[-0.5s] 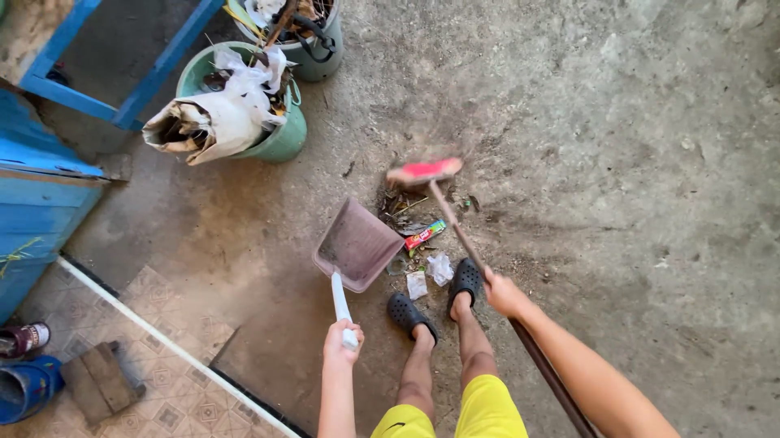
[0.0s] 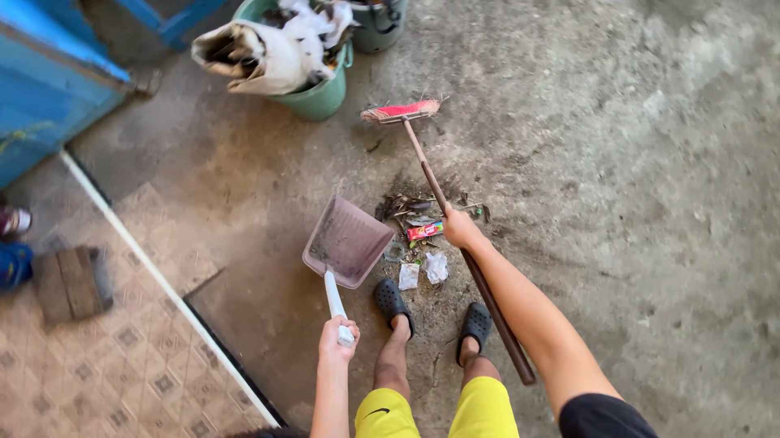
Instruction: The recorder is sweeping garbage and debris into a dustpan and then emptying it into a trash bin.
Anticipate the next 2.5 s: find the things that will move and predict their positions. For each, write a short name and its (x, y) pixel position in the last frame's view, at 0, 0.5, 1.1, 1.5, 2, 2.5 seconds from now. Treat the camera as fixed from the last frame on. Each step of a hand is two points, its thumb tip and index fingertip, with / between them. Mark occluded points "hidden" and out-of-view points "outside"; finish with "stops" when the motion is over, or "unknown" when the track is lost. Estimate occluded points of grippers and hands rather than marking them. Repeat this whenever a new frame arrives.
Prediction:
red broom with wooden handle: (441, 201) (488, 273) (410, 288) (481, 264) (489, 226) (494, 228)
mauve dustpan with white handle: (346, 246) (337, 308) (404, 411) outside (506, 359) (507, 335)
pile of leaves and wrappers: (422, 224) (428, 255) (432, 275) (444, 289) (454, 278) (453, 276)
left hand: (347, 319)/(344, 317) (376, 374)/(373, 375) outside outside (537, 361)/(537, 366) (539, 358)/(535, 355)
right hand: (445, 219)/(446, 206) (518, 295)/(506, 275) (444, 289)/(428, 279) (541, 247)/(519, 243) (491, 229)/(482, 224) (497, 233)/(490, 231)

